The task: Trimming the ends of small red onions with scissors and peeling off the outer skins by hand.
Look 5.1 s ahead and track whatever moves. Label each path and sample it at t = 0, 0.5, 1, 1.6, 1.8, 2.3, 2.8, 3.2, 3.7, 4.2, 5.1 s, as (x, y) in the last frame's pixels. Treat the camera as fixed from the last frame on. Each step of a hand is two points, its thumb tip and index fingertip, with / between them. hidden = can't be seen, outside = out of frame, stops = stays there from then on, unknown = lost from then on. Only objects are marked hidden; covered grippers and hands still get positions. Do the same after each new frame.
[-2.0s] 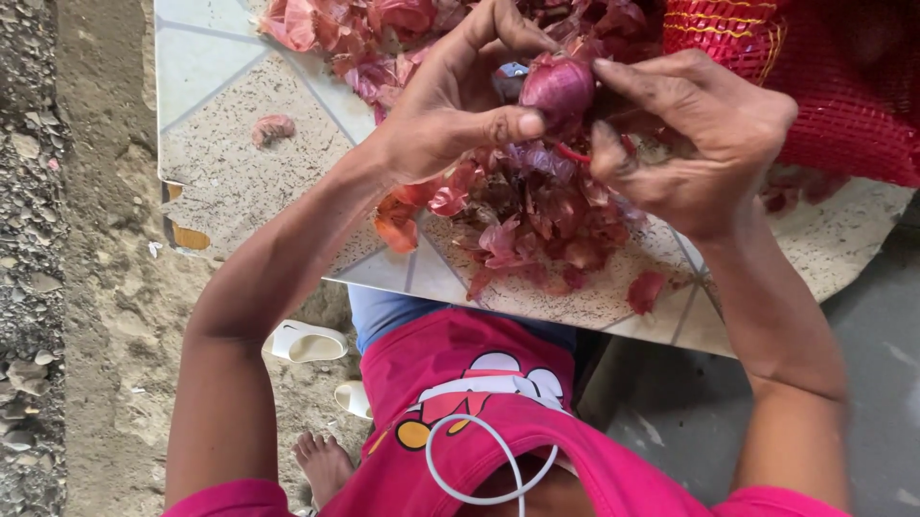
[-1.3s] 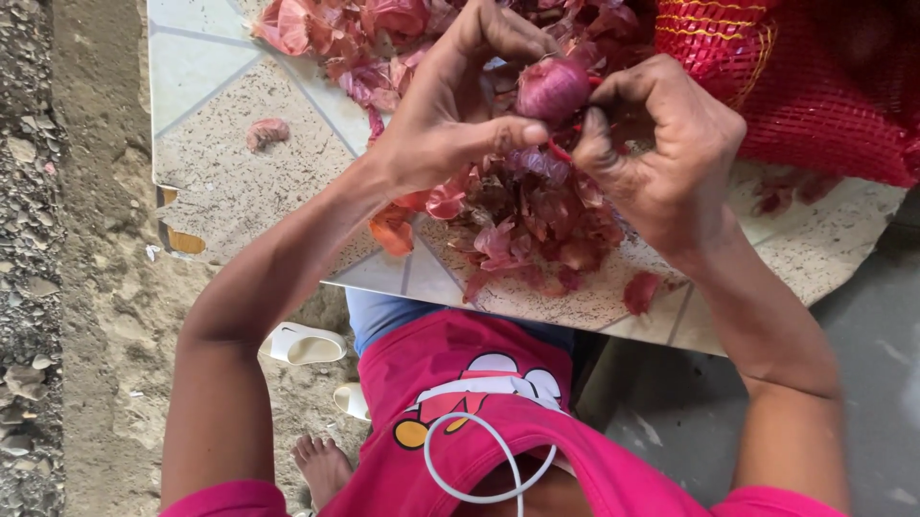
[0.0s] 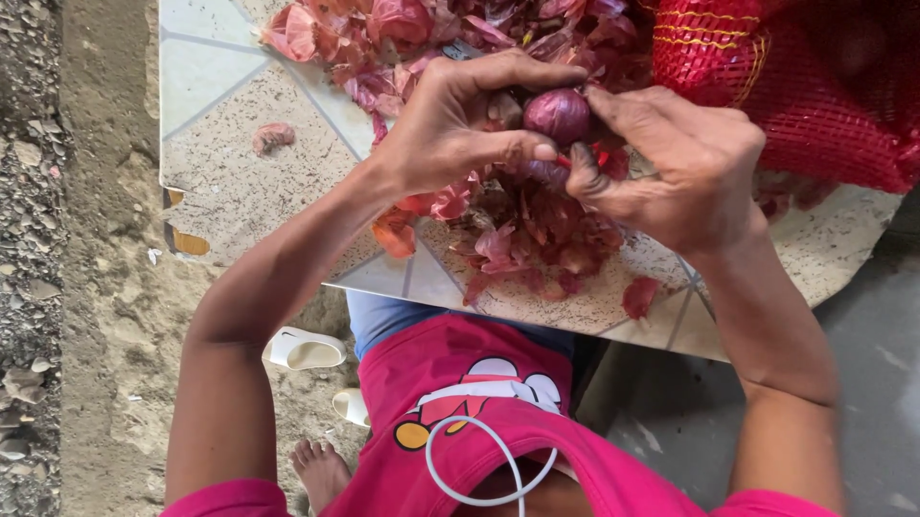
small red onion: (556, 116) (543, 129) (539, 118) (552, 132) (553, 126) (549, 133) (551, 120) (551, 116) (552, 115) (557, 121) (551, 133)
left hand: (555, 154)/(577, 73) (553, 174)/(536, 107) (547, 161)/(545, 91) (539, 171)/(565, 98) (544, 163)/(571, 91) (547, 173)/(538, 107) (541, 156)/(527, 94) (539, 153)/(526, 93) (543, 150)/(532, 92) (546, 158)/(536, 105) (522, 148)/(549, 96)
right hand: (582, 136)/(595, 93) (565, 132)/(573, 96) (575, 134)/(575, 116) (613, 125)/(612, 114) (575, 148)/(592, 104) (577, 131)/(580, 105) (581, 126)/(588, 102) (587, 123)/(589, 97) (582, 132)/(587, 107) (595, 115)/(606, 134) (624, 97)/(625, 87)

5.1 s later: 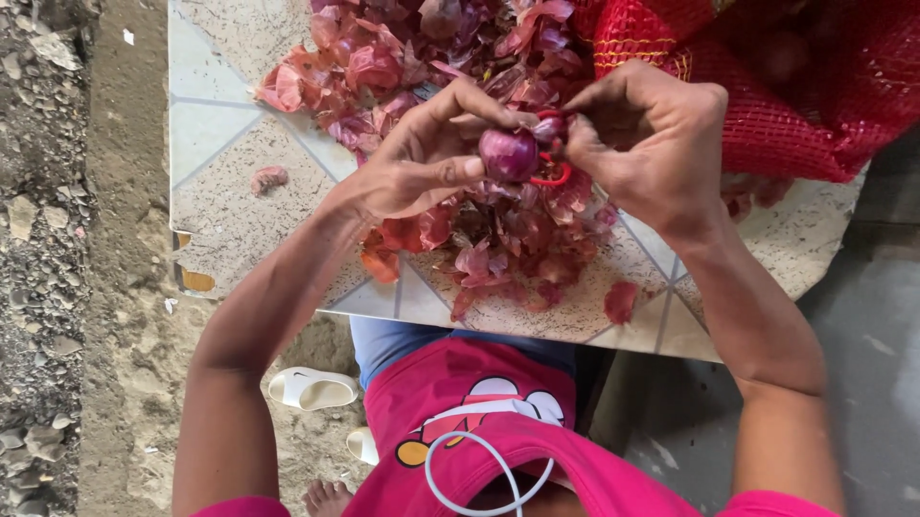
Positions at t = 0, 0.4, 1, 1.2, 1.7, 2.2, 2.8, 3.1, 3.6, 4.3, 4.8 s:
small red onion: (507, 154) (506, 138) (511, 144) (503, 138) (498, 138) (510, 155) (499, 140) (503, 112) (510, 131) (511, 129) (519, 140)
left hand: (482, 169)/(500, 122) (495, 162)/(496, 115) (498, 168)/(500, 125) (494, 166)/(492, 109) (492, 166)/(489, 113) (483, 173)/(484, 128) (477, 162)/(473, 112) (485, 147)/(482, 85) (497, 164)/(485, 121) (498, 164)/(491, 112) (497, 169)/(502, 118)
right hand: (569, 118)/(568, 110) (524, 152)/(541, 112) (541, 134)/(542, 119) (505, 178)/(519, 105) (529, 137)/(530, 111) (552, 136)/(542, 126) (558, 121)/(555, 98) (535, 138)/(542, 89) (536, 140)/(541, 111) (539, 134)/(544, 112) (565, 111)/(575, 108)

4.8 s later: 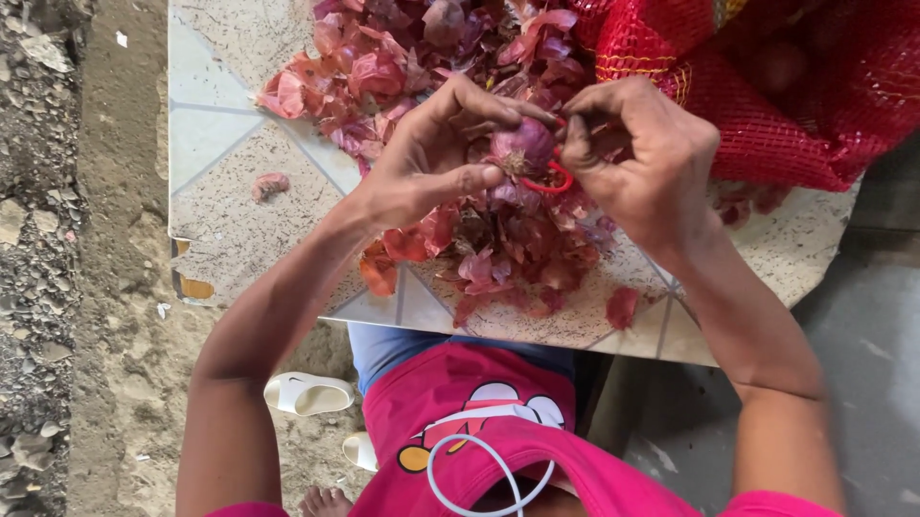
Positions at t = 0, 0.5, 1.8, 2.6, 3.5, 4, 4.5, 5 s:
small red onion: (523, 148) (519, 138) (512, 149) (486, 133) (503, 141) (499, 130) (504, 139) (505, 147)
left hand: (501, 177)/(507, 126) (504, 174)/(522, 104) (509, 189)/(502, 128) (489, 170)/(521, 98) (499, 173)/(514, 114) (476, 148)/(503, 103) (495, 174)/(501, 114) (493, 182)/(503, 121)
right hand: (568, 119)/(578, 116) (544, 157)/(547, 109) (545, 145)/(548, 134) (540, 148)/(553, 100) (535, 153)/(543, 136) (549, 151)/(551, 108) (516, 181)/(541, 146) (523, 188)/(544, 158)

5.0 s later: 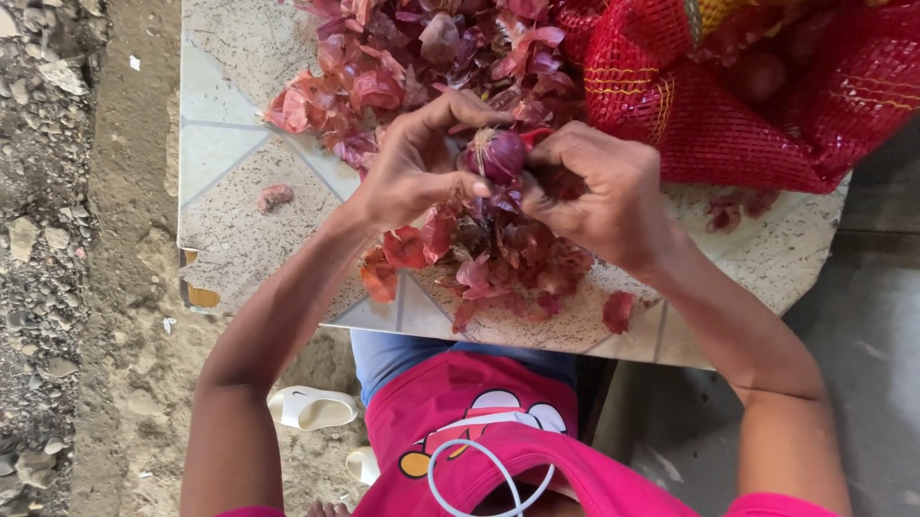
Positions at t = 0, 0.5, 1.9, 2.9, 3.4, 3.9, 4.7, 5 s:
small red onion: (496, 155) (505, 151) (505, 161) (503, 148) (515, 163) (505, 151) (499, 161) (514, 177)
left hand: (485, 189)/(493, 131) (487, 186)/(498, 122) (497, 183)/(505, 145) (486, 162)/(495, 130) (489, 173)/(510, 141) (494, 170)/(506, 137) (500, 184)/(494, 137) (500, 196)/(508, 148)
right hand: (514, 193)/(535, 166) (541, 169)/(544, 147) (519, 182)/(531, 157) (533, 158)/(528, 150) (516, 199)/(522, 133) (527, 169)/(515, 146) (526, 199)/(513, 159) (545, 142)/(543, 131)

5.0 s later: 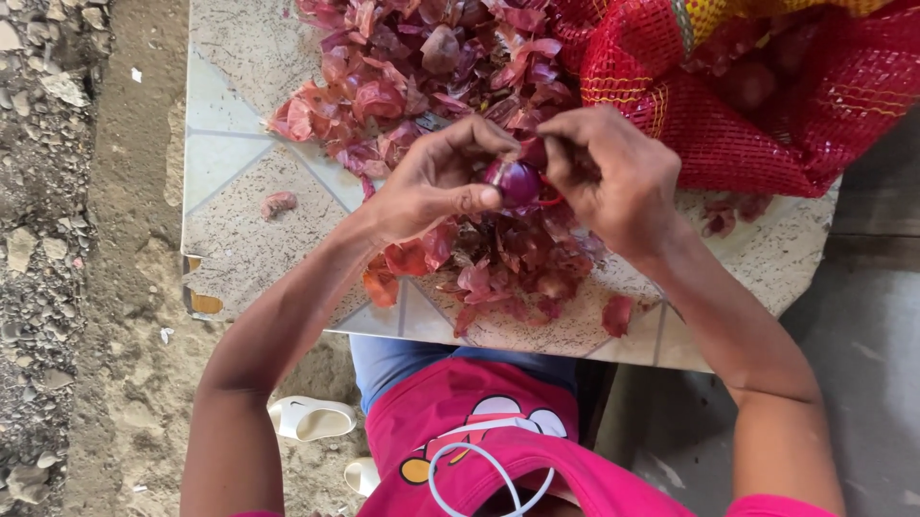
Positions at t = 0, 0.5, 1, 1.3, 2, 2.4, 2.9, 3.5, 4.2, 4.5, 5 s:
small red onion: (513, 184) (491, 129) (501, 153) (504, 159) (504, 160) (505, 161) (504, 169) (506, 169) (506, 170) (501, 160) (502, 157)
left hand: (500, 202)/(507, 156) (463, 144)/(488, 113) (476, 163)/(508, 136) (486, 165)/(508, 139) (489, 172)/(517, 130) (492, 186)/(516, 137) (499, 199)/(509, 142) (501, 192)/(514, 140) (498, 194)/(513, 142) (477, 170)/(507, 113) (482, 169)/(508, 117)
right hand: (543, 150)/(541, 139) (536, 162)/(544, 115) (527, 174)/(533, 133) (520, 183)/(530, 149) (521, 183)/(527, 148) (532, 179)/(536, 157) (520, 179)/(525, 162) (536, 171)/(537, 165) (540, 152)/(538, 155) (558, 133)/(554, 105) (533, 152)/(529, 134)

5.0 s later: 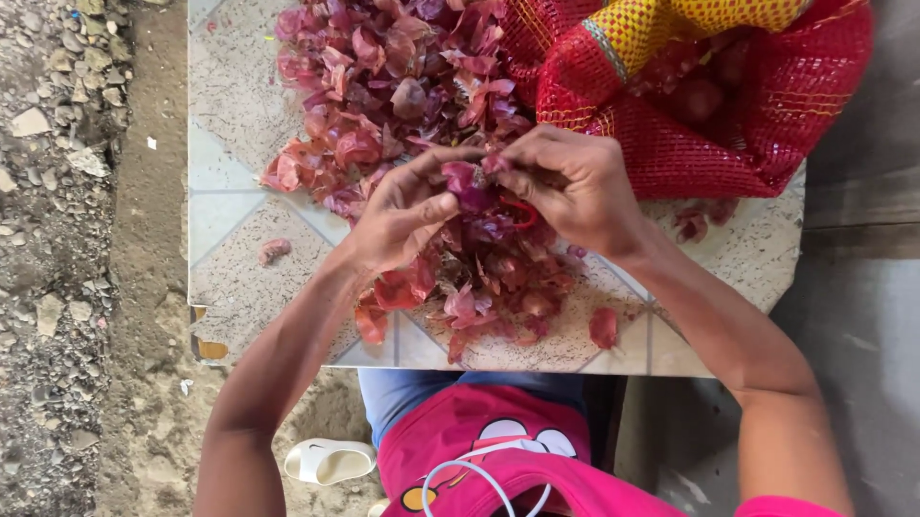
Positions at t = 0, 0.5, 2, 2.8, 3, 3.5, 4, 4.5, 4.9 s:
small red onion: (469, 188) (476, 197) (414, 136) (361, 108) (380, 118) (402, 154) (401, 149) (409, 147) (426, 155)
red-handled scissors: (510, 207) (510, 207) (486, 153) (478, 142) (469, 144) (477, 172) (474, 170) (481, 163) (481, 168)
left hand: (453, 200)/(472, 152) (465, 218)/(461, 175) (399, 169)/(384, 119) (372, 136)/(342, 89) (370, 144)/(375, 104) (389, 177)/(399, 135) (388, 168)/(398, 130) (412, 175)/(393, 108) (432, 191)/(408, 133)
right hand: (493, 181)/(488, 165) (494, 184)/(487, 179) (515, 188)/(530, 169) (516, 206)/(540, 152) (497, 208)/(525, 155) (481, 198)/(532, 176) (480, 201)/(535, 192) (495, 203)/(526, 178) (497, 201)/(526, 183)

